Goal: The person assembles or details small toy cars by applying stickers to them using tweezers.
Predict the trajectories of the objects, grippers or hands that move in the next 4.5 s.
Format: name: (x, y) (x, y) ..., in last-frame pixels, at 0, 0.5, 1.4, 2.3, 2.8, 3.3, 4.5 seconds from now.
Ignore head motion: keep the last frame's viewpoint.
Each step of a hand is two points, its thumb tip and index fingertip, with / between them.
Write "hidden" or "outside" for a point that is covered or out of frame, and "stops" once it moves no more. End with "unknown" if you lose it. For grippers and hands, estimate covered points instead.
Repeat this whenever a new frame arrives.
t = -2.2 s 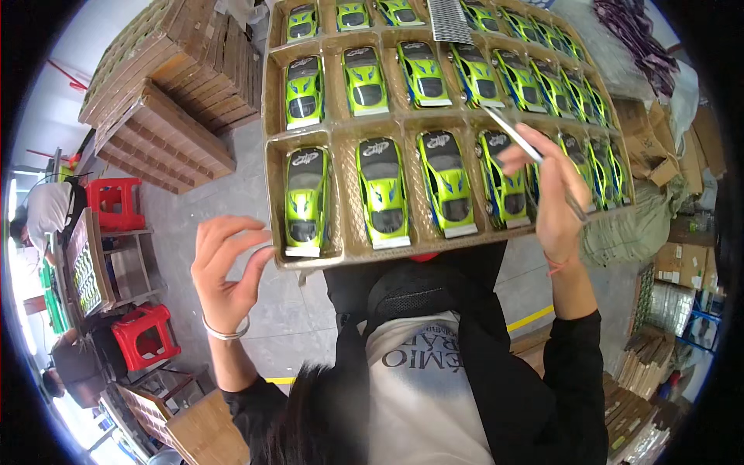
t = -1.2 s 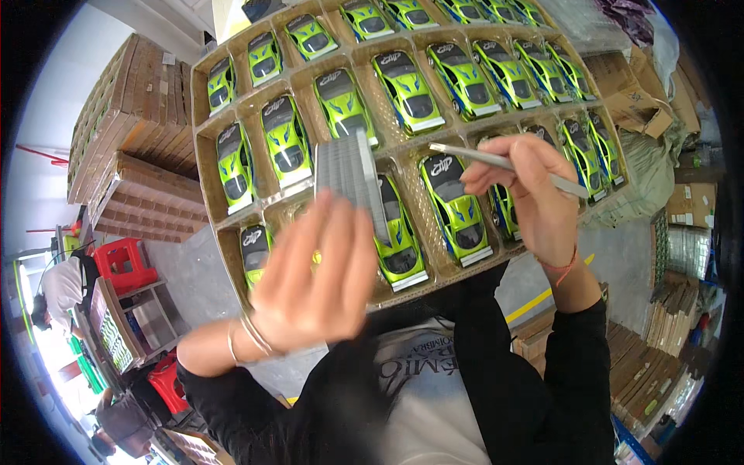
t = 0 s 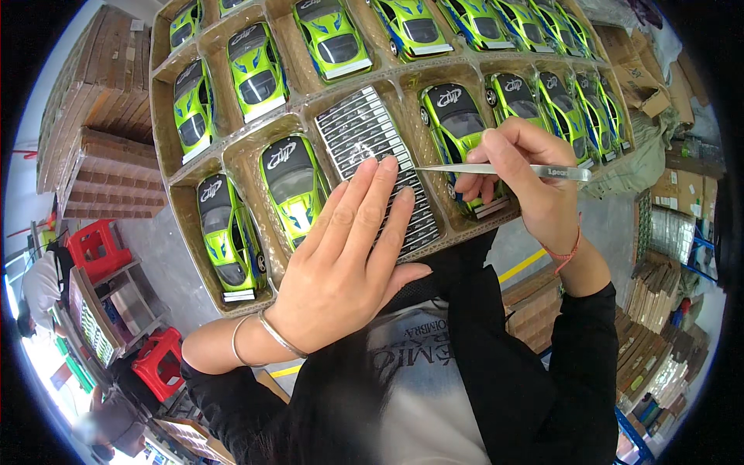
metal tweezers: (505, 170) (503, 172) (484, 157) (569, 154) (567, 202) (555, 200) (557, 200)
black and white sticker sheet: (378, 170) (378, 171) (375, 188) stops
green toy car: (228, 236) (228, 236) (228, 236) (393, 161) (412, 182) stops
left hand: (413, 272)/(404, 196) (414, 271)/(410, 192) (236, 309)/(256, 297) (402, 205)/(398, 62) (415, 220)/(443, 114) (409, 222)/(441, 134) (408, 215)/(438, 128)
right hand: (492, 140)/(477, 165) (491, 141)/(477, 164) (496, 120)/(471, 148) (633, 137)/(588, 151) (617, 165)/(570, 186) (606, 164)/(562, 187) (614, 170)/(562, 184)

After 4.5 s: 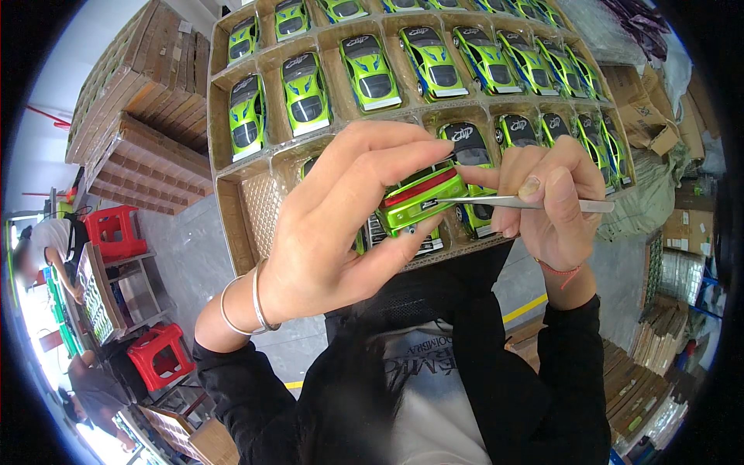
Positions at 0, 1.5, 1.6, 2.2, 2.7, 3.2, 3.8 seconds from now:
metal tweezers: (527, 203) (458, 238) (462, 236) (480, 219) (471, 213) (492, 207) (496, 204)
green toy car: (423, 194) (284, 230) (280, 247) (258, 213) stops
green toy car: (312, 169) (312, 169) (312, 169) (312, 169) (312, 169) (291, 167) (393, 170)
left hand: (418, 215)/(440, 150) (273, 290)/(284, 275) (278, 308)/(288, 298) (286, 281)/(320, 259) (336, 269)/(355, 245) (288, 175)/(263, 133) (393, 188)/(414, 96)
right hand: (567, 178)/(533, 194) (450, 236)/(426, 224) (453, 233)/(427, 223) (490, 196)/(441, 205) (445, 209)/(435, 195) (477, 185)/(461, 197) (482, 174)/(469, 197)

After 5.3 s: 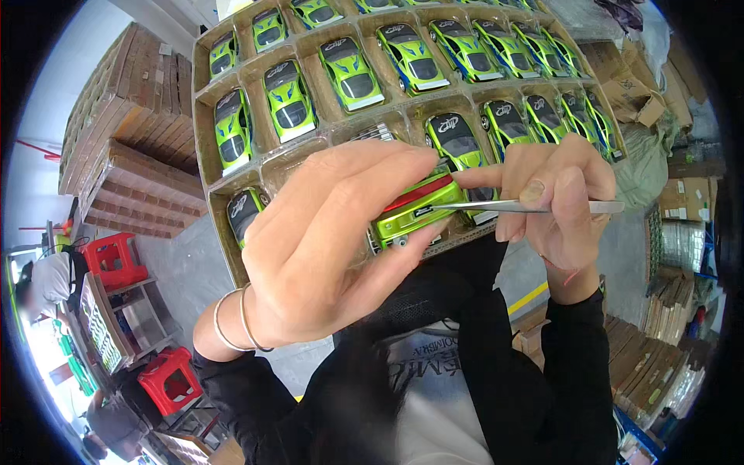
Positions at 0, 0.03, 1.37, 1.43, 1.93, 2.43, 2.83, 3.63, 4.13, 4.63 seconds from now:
metal tweezers: (529, 207) (528, 207) (524, 204) (527, 204) (533, 157) (438, 213) (524, 170) (615, 208) (373, 256) (405, 234)
black and white sticker sheet: (374, 136) (374, 136) (374, 136) (374, 136) (374, 136) (392, 201) (435, 141) (550, 103) (312, 244) (281, 262)
green toy car: (416, 207) (415, 208) (418, 190) (414, 190) (388, 203) (315, 213) (315, 207) (315, 207) hidden hidden
green toy car: hidden hidden hidden hidden hidden (409, 166) (409, 166) (399, 175) (202, 251) (261, 255)
left hand: (413, 225)/(421, 155) (412, 224)/(421, 155) (421, 226)/(402, 209) (419, 226)/(399, 215) (390, 245)/(375, 229) (333, 273)/(332, 261) (397, 263)/(412, 245) (397, 214)/(427, 181) (151, 294)/(106, 244) (254, 268)/(230, 229)
right hand: (582, 175)/(535, 198) (582, 174)/(535, 198) (581, 174)/(534, 198) (581, 175)/(535, 197) (609, 135)/(555, 166) (440, 262)/(433, 230) (473, 168)/(474, 155) (601, 164)/(609, 138) (377, 270)/(358, 264) (379, 242)/(365, 223)

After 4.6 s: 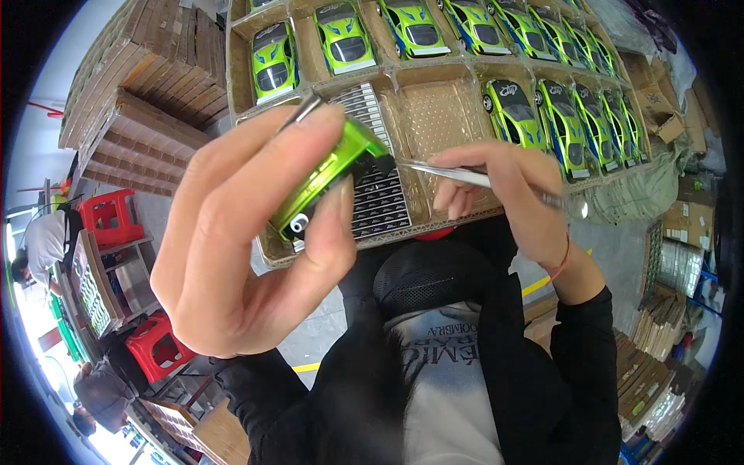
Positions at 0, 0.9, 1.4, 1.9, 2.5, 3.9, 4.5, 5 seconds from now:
metal tweezers: (488, 181) (490, 173) (550, 220) (558, 207) (556, 206) (621, 126) (629, 158) (639, 159)
green toy car: (331, 174) (352, 164) (410, 213) (410, 209) (410, 206) (484, 150) (442, 123) (442, 123)
green toy car: (515, 119) (515, 119) (515, 119) (515, 119) (515, 119) (515, 119) (515, 119) (535, 109)
small black sticker: hidden hidden (420, 230) (426, 214) (421, 217) hidden hidden hidden
left hand: (318, 190)/(311, 119) (330, 174)/(337, 98) (393, 229)/(400, 148) unknown
right hand: (460, 187)/(441, 165) (452, 153)/(440, 172) (603, 198)/(539, 212) (602, 186)/(539, 203) (571, 186)/(529, 200) (657, 119)/(634, 110) (651, 150)/(628, 143) (662, 155)/(645, 142)

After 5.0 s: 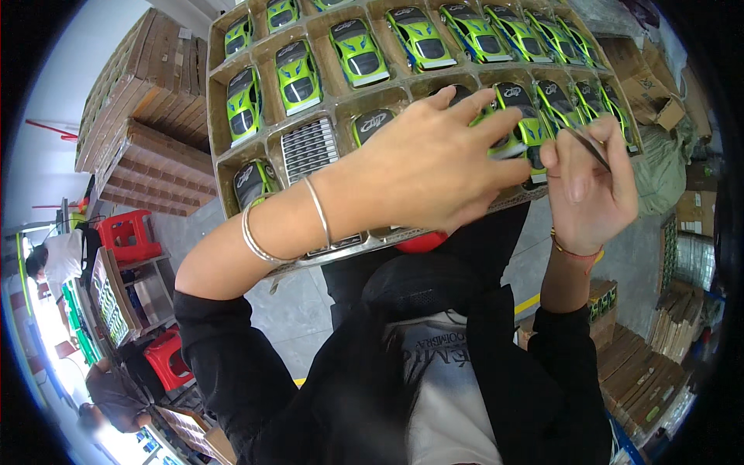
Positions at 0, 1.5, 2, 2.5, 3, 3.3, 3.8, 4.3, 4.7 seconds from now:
metal tweezers: (591, 149) (419, 199) stops
green toy car: (471, 116) (287, 212) (291, 213) (292, 212) (297, 213) (297, 213) stops
left hand: (480, 189)/(513, 168) (276, 228)/(221, 152) (271, 231)/(219, 153) (279, 229)/(224, 156) (275, 231)/(231, 157) stops
right hand: (623, 138)/(592, 127) (374, 178)/(381, 202) stops

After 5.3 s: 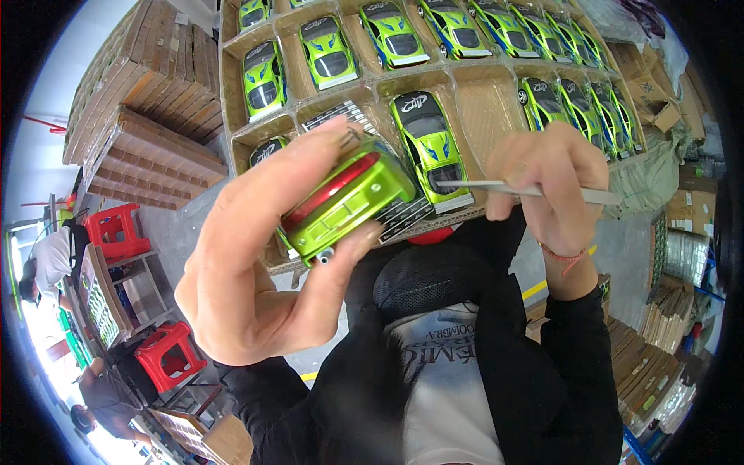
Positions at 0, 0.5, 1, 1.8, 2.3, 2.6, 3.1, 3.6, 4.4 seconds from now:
metal tweezers: (529, 189) (492, 156) (493, 157) (499, 163) (549, 202) (558, 206) (561, 209) (562, 213) (607, 137)
green toy car: (346, 203) (355, 193) (368, 184) (377, 181) (420, 207) (433, 210) (437, 216) (434, 205) (508, 132)
small black sticker: hidden hidden hidden hidden (430, 208) (448, 213) (451, 223) hidden hidden
left hand: (339, 228)/(295, 133) (355, 212)/(302, 122) (357, 204)/(321, 109) (367, 199)/(333, 108) (418, 224)/(416, 151) (426, 225)/(440, 159) (431, 230)/(450, 170) (433, 235)/(432, 224) (549, 206)/(573, 188)
right hand: (565, 162)/(527, 188) (440, 136)/(439, 165) (445, 135)/(441, 166) (450, 140)/(442, 171) (596, 154)/(542, 193) (604, 174)/(546, 205) (595, 170)/(545, 210) (590, 175)/(540, 211) (648, 138)/(614, 129)

